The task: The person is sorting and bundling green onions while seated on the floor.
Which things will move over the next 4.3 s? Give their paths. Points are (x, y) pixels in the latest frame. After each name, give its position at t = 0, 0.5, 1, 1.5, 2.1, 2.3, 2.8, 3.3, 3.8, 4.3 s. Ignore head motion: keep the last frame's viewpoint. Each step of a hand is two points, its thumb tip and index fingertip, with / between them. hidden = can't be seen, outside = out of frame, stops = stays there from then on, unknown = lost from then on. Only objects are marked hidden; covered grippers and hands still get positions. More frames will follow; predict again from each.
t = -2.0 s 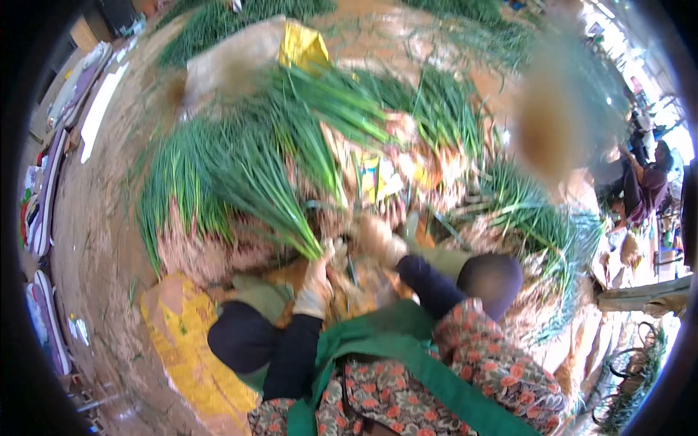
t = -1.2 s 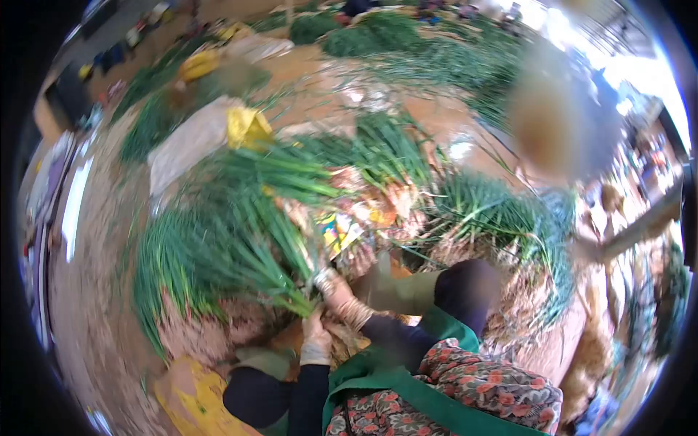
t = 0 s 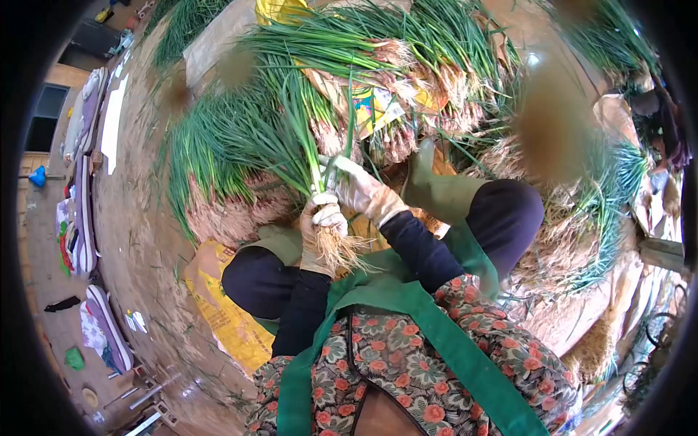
large bunch of green onions: (303, 166) (293, 155) (295, 134) (304, 129) (314, 150) (313, 158) (312, 166) (322, 174) (323, 167) (268, 157)
left hand: (316, 198)/(316, 201) (307, 191)/(308, 187) (316, 158)/(323, 150) (341, 161)/(356, 161) (366, 188)/(371, 186) (347, 187)/(351, 183) (340, 186)/(351, 183) (358, 191)/(357, 187) (358, 192)/(365, 191) (287, 170)/(294, 155)
right hand: (335, 162)/(321, 161) (339, 146)/(343, 157) (392, 79)/(395, 80) (368, 158)/(365, 145) (359, 169)/(351, 151) (356, 151)/(355, 153) (383, 136)/(376, 145) (356, 163)/(356, 173) (357, 177)/(361, 171) (385, 107)/(386, 100)

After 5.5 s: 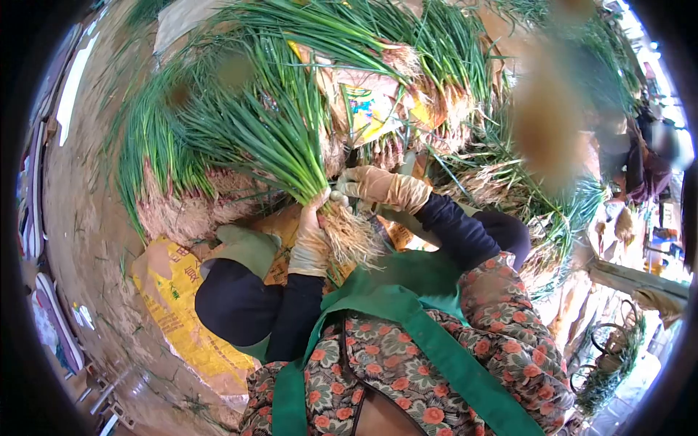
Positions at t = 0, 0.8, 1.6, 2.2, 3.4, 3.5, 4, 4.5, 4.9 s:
large bunch of green onions: (289, 161) (294, 157) (299, 174) (291, 183) (294, 167) (291, 171) stops
left hand: (325, 191)/(332, 197) (336, 185)/(341, 182) (343, 205)/(343, 208) (325, 203)/(328, 205) (332, 186)/(337, 181) (332, 184)/(338, 180) (332, 192)/(337, 193) (324, 191)/(331, 193) (326, 190)/(337, 192)
right hand: (343, 191)/(335, 193) (352, 171)/(349, 170) (340, 183)/(344, 178) (336, 202)/(337, 206) (351, 173)/(353, 168) (351, 180)/(350, 178) (348, 176)/(350, 174) (335, 191)/(336, 189) (338, 165)/(344, 188)

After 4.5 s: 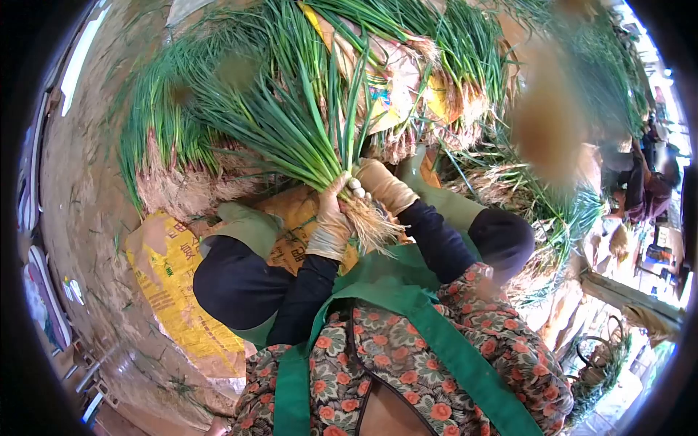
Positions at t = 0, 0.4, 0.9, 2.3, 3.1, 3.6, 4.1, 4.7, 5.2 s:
large bunch of green onions: (308, 153) (308, 152) (292, 139) (308, 144) (305, 132) (308, 140) (312, 142) (298, 128) (309, 136)
left hand: (340, 172)/(348, 175) (343, 171)/(353, 174) (315, 156)/(332, 142) (350, 166)/(353, 166) (333, 156)/(345, 154) (347, 157)/(352, 151) (348, 164)/(361, 167) (332, 152)/(342, 152) (345, 154)/(356, 158)
right hand: (349, 174)/(350, 172) (358, 148)/(361, 171) (379, 183)/(372, 176) (362, 136)/(360, 146) (390, 72)/(394, 71) (369, 160)/(364, 158) (377, 177)/(375, 172) (391, 57)/(394, 53) (360, 137)/(357, 143)

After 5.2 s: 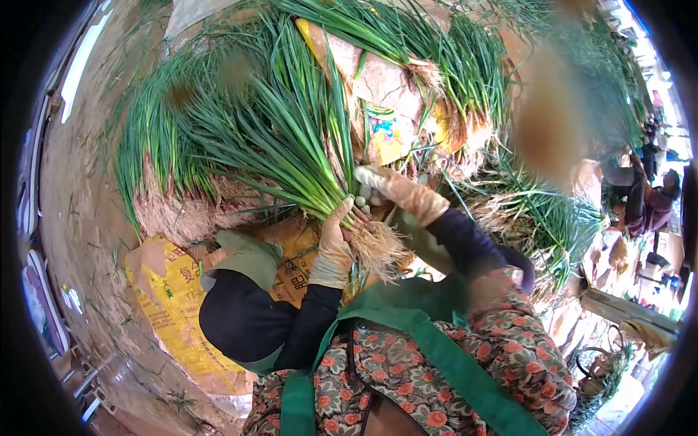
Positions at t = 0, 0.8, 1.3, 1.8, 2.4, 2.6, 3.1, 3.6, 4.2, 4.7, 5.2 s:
large bunch of green onions: (308, 180) (299, 177) (311, 154) (316, 178) (301, 198) (305, 196) (329, 201) (309, 199) (320, 205) (305, 198) (316, 196)
small bunch of green onions: (365, 35) (365, 35) (356, 64) (369, 104) (373, 99) stops
left hand: (346, 200)/(357, 203) (321, 204)/(349, 205) (336, 192)/(351, 205) (354, 213)/(372, 208) (346, 227)/(360, 224) (350, 229)/(365, 234) (372, 243)/(381, 243) (321, 239)/(341, 218) (354, 227)/(367, 239) (326, 228)/(348, 218) (344, 216)/(362, 212)
right hand: (361, 181)/(357, 186) (388, 121)/(382, 114) (400, 120)/(395, 105) (404, 196)/(392, 194) (357, 199)/(359, 202) (366, 194)/(366, 196) (375, 208)/(380, 202) (414, 193)/(417, 186) (385, 211)/(377, 218) (384, 183)/(383, 175) (388, 231)/(380, 219)

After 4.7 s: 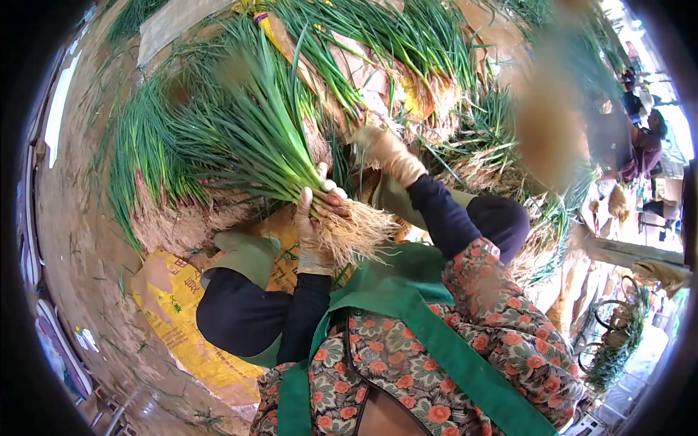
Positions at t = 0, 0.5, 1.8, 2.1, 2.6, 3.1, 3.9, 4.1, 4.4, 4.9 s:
small bunch of green onions: (329, 74) (329, 74) (329, 74) (330, 82) (334, 87) (330, 69) (324, 90) hidden hidden hidden
left hand: (307, 190)/(327, 178) (324, 180)/(341, 175) (323, 180)/(346, 192) (308, 182)/(331, 174) (322, 179)/(340, 179) (325, 181)/(346, 195) (305, 174)/(329, 179) (315, 174)/(339, 187) (314, 178)/(337, 193) (299, 202)/(325, 200)
right hand: (361, 152)/(359, 145) (371, 192)/(362, 183) (339, 149)/(337, 159) (355, 168)/(360, 161) (366, 180)/(360, 170) (349, 145)/(342, 158) (348, 149)/(353, 144) (366, 194)/(359, 183) (329, 154)/(320, 155) (363, 114)/(358, 120)

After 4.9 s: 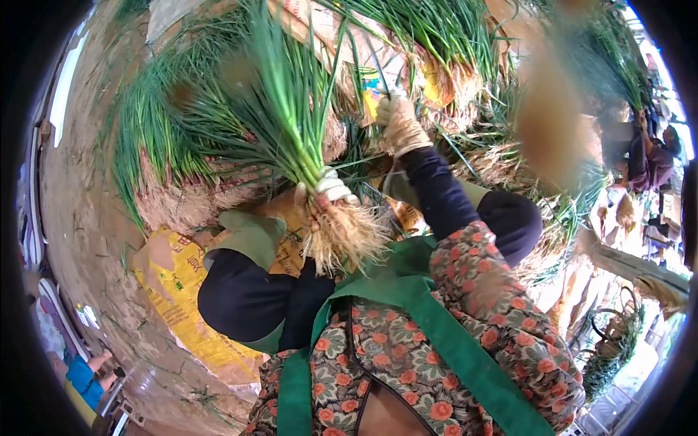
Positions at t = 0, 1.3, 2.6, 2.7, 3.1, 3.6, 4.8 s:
large bunch of green onions: (297, 142) (275, 147) (237, 333) (235, 336) hidden hidden (217, 350)
loose bunch of green onions: (434, 35) (434, 35) (434, 35) (434, 35) (420, 15) (400, 3) (330, 43)
left hand: (310, 187)/(338, 186) (300, 185)/(321, 165) (239, 325)/(246, 318) (232, 324)/(239, 318) (137, 237)/(138, 220) (363, 34)/(369, 47) (335, 158)/(340, 150)
right hand: (382, 98)/(376, 104) (395, 167)/(402, 154) (397, 156)/(394, 154) (402, 122)/(406, 119) (452, 54)/(468, 48) (408, 40)/(424, 20) (361, 109)/(375, 104)

